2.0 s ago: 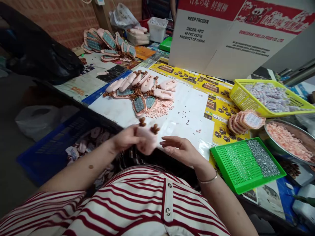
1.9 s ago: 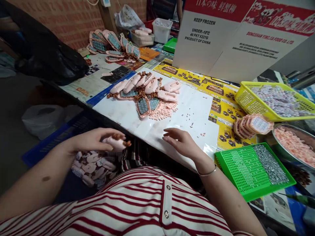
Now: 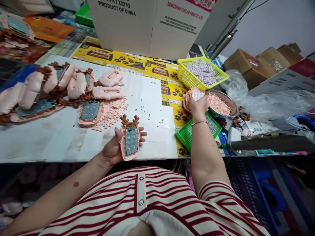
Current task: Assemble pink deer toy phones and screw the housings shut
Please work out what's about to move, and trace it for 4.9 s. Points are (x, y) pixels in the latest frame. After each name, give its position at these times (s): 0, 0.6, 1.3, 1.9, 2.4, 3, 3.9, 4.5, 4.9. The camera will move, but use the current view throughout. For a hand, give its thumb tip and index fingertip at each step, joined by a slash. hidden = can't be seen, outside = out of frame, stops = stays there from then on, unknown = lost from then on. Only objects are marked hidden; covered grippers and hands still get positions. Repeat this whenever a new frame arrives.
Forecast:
pink antlered phone back housing: (130, 140) (129, 135) (135, 144) (137, 140) (147, 135) (146, 143) (157, 134) (155, 137) (157, 137)
pink keypad front shell: (197, 96) (145, 128) (150, 140) (146, 138) (152, 139) (150, 146) (159, 138) (156, 140) (159, 140)
left hand: (119, 127)/(142, 129) (109, 119)/(138, 120) (120, 127)/(140, 122) (146, 130)/(142, 129) (155, 131)/(149, 129) (151, 141)/(147, 132) (154, 137)/(150, 127) (161, 138)/(159, 130) (161, 134)/(158, 128)
right hand: (192, 97)/(203, 96) (142, 140)/(151, 119) (157, 131)/(141, 132) (140, 146)/(140, 125) (138, 150)/(142, 125) (148, 147)/(140, 139) (155, 138)/(152, 131) (152, 141)/(148, 132) (153, 140)/(150, 131)

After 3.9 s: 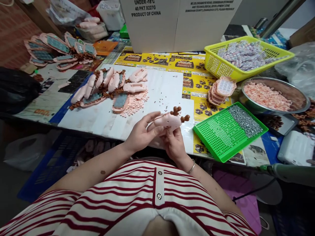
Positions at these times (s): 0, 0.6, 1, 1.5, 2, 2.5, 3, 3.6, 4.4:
pink antlered phone back housing: (167, 122) (166, 125) (168, 125) (169, 120) (150, 117) (173, 128) (181, 145) (182, 148) (184, 148)
grey electric screwdriver: (293, 174) (293, 174) (293, 174) (293, 174) (293, 174) (293, 174) outside outside outside
left hand: (164, 125)/(163, 116) (172, 127)/(171, 120) (172, 123)/(171, 118) (165, 126)/(166, 115) (143, 105)/(152, 105) (175, 123)/(180, 120) (186, 140)/(189, 136) (190, 143)/(189, 140) (194, 142)/(189, 139)
right hand: (167, 128)/(167, 122) (164, 131)/(163, 123) (165, 130)/(164, 122) (174, 122)/(170, 117) (150, 132)/(153, 118) (175, 133)/(174, 136) (314, 169)/(296, 151) (269, 149)/(274, 139) (261, 151)/(269, 142)

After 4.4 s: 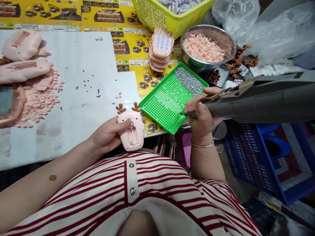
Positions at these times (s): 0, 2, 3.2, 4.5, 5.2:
pink antlered phone back housing: (131, 130) (131, 135) (128, 136) (128, 135) (125, 138)
grey electric screwdriver: (256, 104) (228, 118) (251, 94) (201, 92) (208, 88)
left hand: (137, 120)/(139, 117) (139, 129)/(142, 123) (134, 132)/(138, 123) (135, 132)/(139, 123) (133, 135)/(135, 131)
right hand: (196, 106)/(203, 92) (145, 136)/(141, 107) (191, 99)/(198, 87) (102, 121)/(109, 92) (107, 133)/(112, 113)

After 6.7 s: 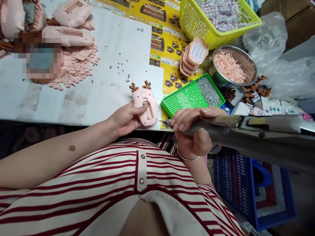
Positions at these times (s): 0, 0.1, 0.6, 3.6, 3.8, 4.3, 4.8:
pink antlered phone back housing: (146, 106) (145, 106) (147, 107) (128, 98) (118, 101) (106, 101) (79, 98)
grey electric screwdriver: (251, 136) (250, 135) (242, 131) (277, 171) stops
left hand: (150, 106)/(152, 99) (150, 106)/(152, 100) (152, 107)/(154, 101) (126, 87)/(134, 85) (116, 88)/(122, 90) (100, 92)/(108, 90) (58, 101)/(77, 90)
right hand: (196, 132)/(206, 115) (188, 130)/(195, 112) (165, 134)/(168, 119) (155, 149)/(155, 129) (140, 105)/(130, 107) (108, 108)/(116, 106) (94, 115)/(99, 105)

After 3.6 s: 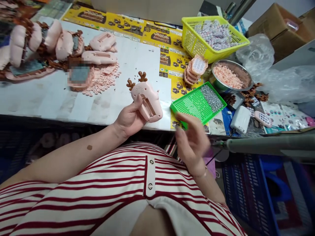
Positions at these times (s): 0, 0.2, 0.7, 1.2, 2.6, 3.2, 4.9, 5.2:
pink antlered phone back housing: (147, 102) (138, 104) (131, 103) (113, 101) hidden hidden hidden hidden
pink antlered phone back housing: (99, 58) (99, 58) (99, 58) (99, 58) outside (117, 97) (124, 107) (121, 100)
pink keypad front shell: (198, 65) (198, 65) (198, 65) (198, 65) (198, 65) (198, 65) (203, 59) (140, 100)
left hand: (147, 93)/(152, 92) (138, 94)/(141, 96) (132, 95)/(133, 95) (106, 100)/(114, 94) (58, 4)/outside (84, 94)/(118, 80) (113, 101)/(132, 94) (105, 90)/(126, 86)
right hand: (176, 136)/(173, 123) (157, 106)/(147, 110) (133, 109)/(136, 109) (121, 114)/(122, 108) (129, 105)/(129, 106) (134, 89)/(137, 88) (208, 61)/(205, 63) (147, 96)/(147, 97)

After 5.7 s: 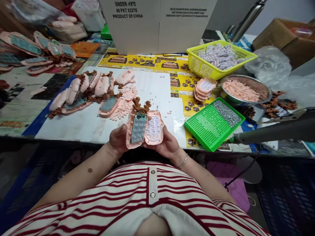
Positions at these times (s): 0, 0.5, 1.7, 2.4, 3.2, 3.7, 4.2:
pink antlered phone back housing: (137, 128) (145, 124) (150, 127) (149, 129) (163, 121) (152, 120) (179, 145)
pink keypad front shell: (154, 128) (155, 121) (156, 129) (153, 132) (164, 123) hidden hidden
left hand: (127, 122)/(143, 112) (152, 125)/(151, 115) (151, 120)/(155, 116) (157, 135)/(150, 124) (162, 128)/(160, 119) (146, 107)/(154, 105) (184, 141)/(184, 136)
right hand: (162, 123)/(147, 126) (150, 131)/(153, 117) (149, 143)/(149, 124) (154, 138)/(151, 125) (167, 122)/(162, 117) (150, 134)/(151, 126) unknown

